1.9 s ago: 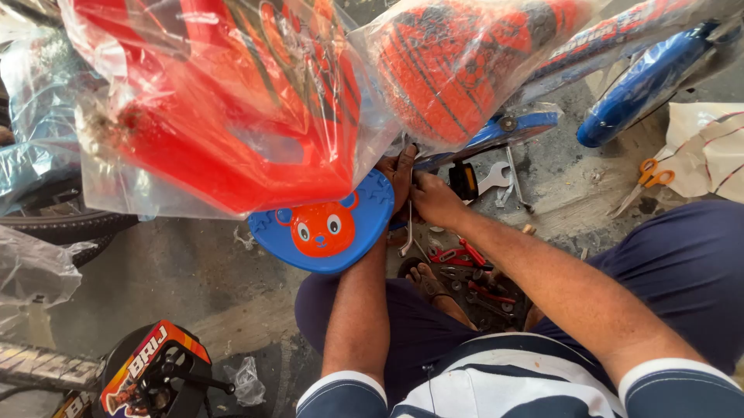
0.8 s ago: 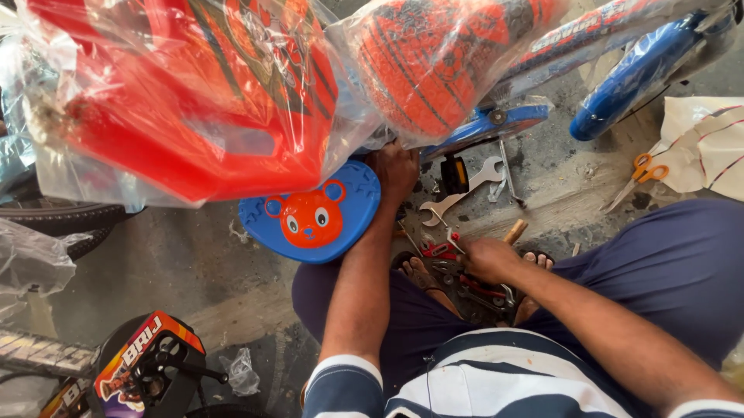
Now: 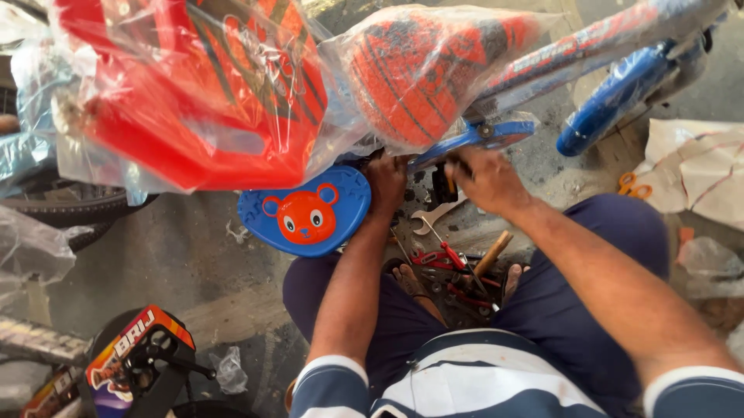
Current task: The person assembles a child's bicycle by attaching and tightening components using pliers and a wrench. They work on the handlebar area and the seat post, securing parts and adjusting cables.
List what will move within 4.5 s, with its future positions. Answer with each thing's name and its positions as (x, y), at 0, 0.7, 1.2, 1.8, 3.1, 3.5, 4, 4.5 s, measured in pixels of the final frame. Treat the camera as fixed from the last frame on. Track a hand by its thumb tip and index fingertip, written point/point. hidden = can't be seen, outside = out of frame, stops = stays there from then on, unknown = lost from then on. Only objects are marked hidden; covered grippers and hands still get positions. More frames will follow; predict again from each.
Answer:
wooden-handled hammer: (489, 257) (489, 257) (489, 257) (489, 257) (489, 257) (489, 257) (489, 257) (489, 231)
left hand: (405, 154)/(399, 159) (406, 166)/(406, 149) (406, 168)/(411, 151) (405, 166)/(401, 151) (420, 166)/(420, 150) (448, 164)/(436, 156) (438, 163)/(429, 151) (436, 158)/(429, 150)
right hand: (448, 170)/(449, 160) (433, 142)/(431, 132) (438, 148)/(431, 135) (434, 147)/(430, 138) (451, 222)/(459, 214) (458, 297)/(464, 300) (472, 307)/(467, 299) (481, 296)/(479, 288)

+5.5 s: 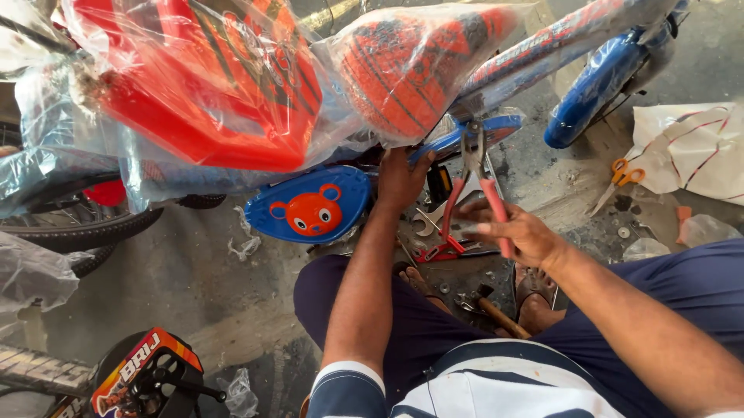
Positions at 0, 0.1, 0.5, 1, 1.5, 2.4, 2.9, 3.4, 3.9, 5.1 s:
pink-handled pliers: (475, 180) (476, 175) (512, 167) (580, 160) (462, 169) (462, 167) (518, 151) (476, 241) (486, 243) (486, 243)
left hand: (432, 154)/(417, 137) (432, 154)/(416, 136) (433, 156)/(416, 139) (437, 151)/(419, 140) (430, 154)/(423, 141) (438, 151)/(429, 142) (440, 160)/(420, 148) (421, 137)/(416, 131) (484, 156)/(488, 136) (476, 161)/(467, 140)
right hand: (485, 228)/(470, 217) (478, 225)/(465, 213) (497, 214)/(497, 202) (589, 182)/(568, 166) (463, 199)/(465, 177) (455, 188)/(460, 175) (498, 183)/(505, 181) (469, 256)/(477, 242) outside (524, 212)/(524, 185)

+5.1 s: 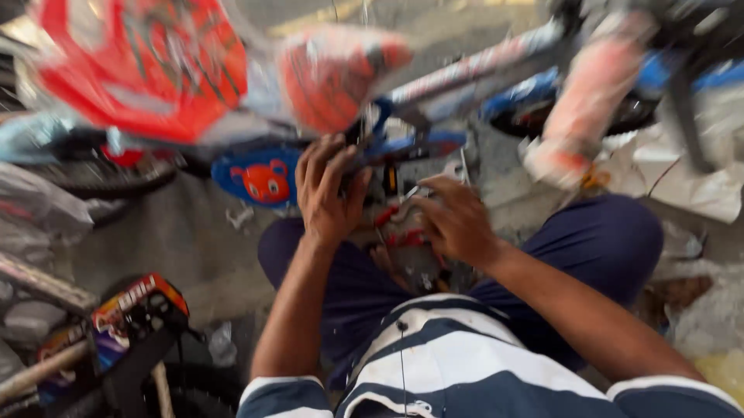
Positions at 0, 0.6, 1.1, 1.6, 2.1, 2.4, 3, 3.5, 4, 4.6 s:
black brake cable: hidden hidden hidden hidden hidden hidden (627, 299) (426, 212) (400, 209) (395, 211)
wooden-handled hammer: hidden (435, 300) (399, 225) (397, 243) stops
left hand: (362, 172)/(349, 155) (275, 316)/(269, 309) (265, 321)/(266, 313) (395, 240)/(391, 223) (396, 246)/(396, 231) (398, 254)/(398, 235) (420, 251)/(421, 234) (383, 217)/(370, 172) (382, 206)/(394, 187) (375, 208)/(384, 185)
right hand: (423, 223)/(421, 200) (447, 300)/(437, 293) (423, 302)/(413, 285) (585, 334)/(595, 330) (539, 388)/(539, 393) (546, 383)/(546, 390) (623, 311)/(634, 305) (431, 220)/(433, 203) (408, 224)/(410, 205) (401, 225)/(405, 212)

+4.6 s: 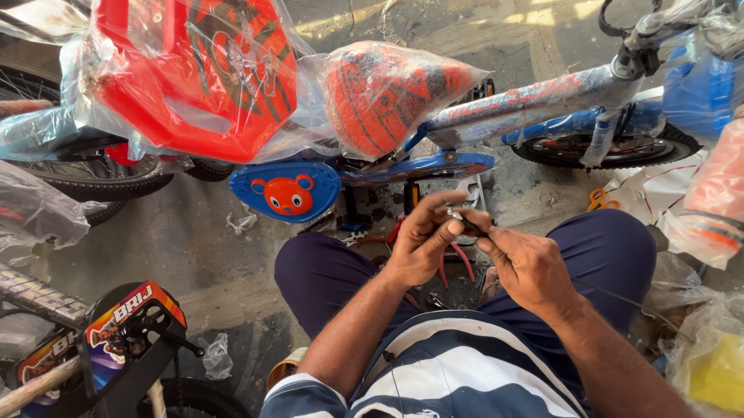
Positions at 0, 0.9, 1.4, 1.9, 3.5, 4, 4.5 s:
black brake cable: (474, 229) (625, 120) outside (724, 403) hidden outside outside
blue child's bicycle with orange seat: (428, 128) (428, 128) (428, 128) (428, 128) (428, 128) (454, 139) (437, 130)
left hand: (456, 227)/(466, 201) outside unknown
right hand: (478, 244)/(478, 228) outside outside outside (620, 157)/(606, 147) (559, 152)/(554, 143) (584, 153)/(587, 153)

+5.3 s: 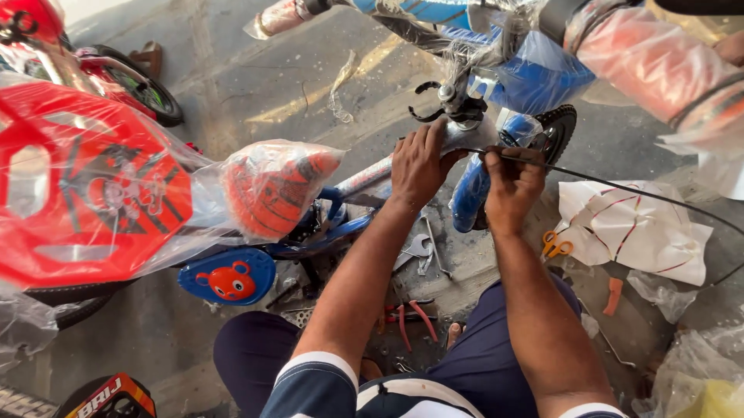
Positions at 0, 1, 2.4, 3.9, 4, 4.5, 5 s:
black brake cable: (634, 192) hidden (591, 135) (553, 133) stops
blue child's bicycle with orange seat: (337, 194) (336, 192) (324, 191) (324, 191) (324, 191) (341, 185) (349, 183)
left hand: (465, 153)/(442, 118) (446, 151)/(439, 118) (418, 137)/(420, 141) (406, 136)/(411, 147) (406, 143)/(411, 147) (417, 171)/(400, 171) (417, 168)/(400, 172)
right hand: (491, 157)/(507, 154) (465, 154)/(477, 155) (496, 133)/(488, 139) (487, 132)/(490, 137) (488, 131)/(490, 136) (489, 130)/(492, 134) (491, 129)/(495, 132)

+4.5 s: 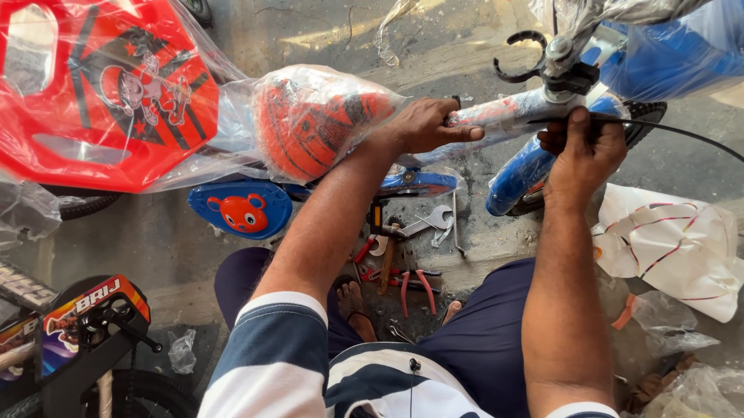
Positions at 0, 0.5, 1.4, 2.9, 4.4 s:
black brake cable: (660, 127) (660, 123) (669, 124) (643, 118) (636, 119)
blue child's bicycle with orange seat: (413, 142) (418, 140) (425, 138) (387, 144) (380, 149)
left hand: (476, 137)/(449, 132) (476, 134)/(449, 134) (477, 130)/(458, 125) (448, 146)/(425, 130) (382, 156)/(380, 158)
right hand: (579, 107)/(578, 112) (583, 107)/(583, 111) (582, 107)/(582, 115) (594, 111)/(581, 118) (616, 108)/(606, 108)

